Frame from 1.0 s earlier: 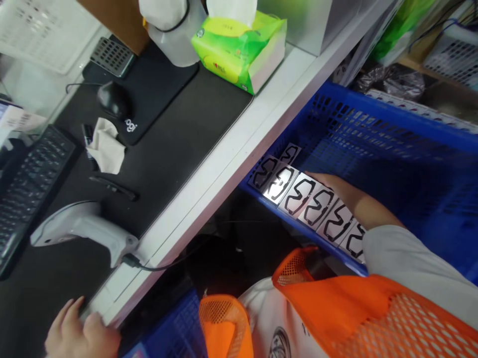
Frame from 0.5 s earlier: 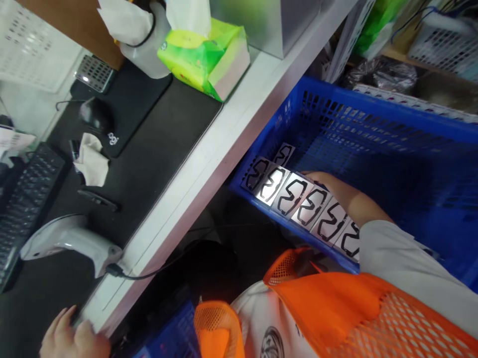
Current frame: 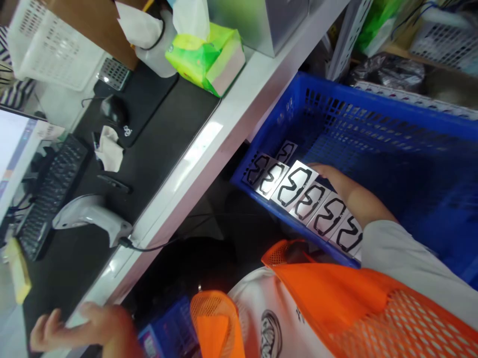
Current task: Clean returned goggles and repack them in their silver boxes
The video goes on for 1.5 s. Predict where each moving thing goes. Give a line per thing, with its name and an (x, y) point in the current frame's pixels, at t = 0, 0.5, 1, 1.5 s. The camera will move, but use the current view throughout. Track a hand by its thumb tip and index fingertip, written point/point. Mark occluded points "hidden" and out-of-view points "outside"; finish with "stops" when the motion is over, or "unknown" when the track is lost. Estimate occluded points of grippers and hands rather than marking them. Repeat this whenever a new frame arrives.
silver goggles box: (298, 180) (304, 172) (274, 173) (288, 183)
silver goggles box: hidden hidden (358, 198) (370, 210)
left hand: (109, 296)/(76, 296) (306, 205)/(289, 171) (279, 195)/(261, 171) (292, 198)/(282, 177)

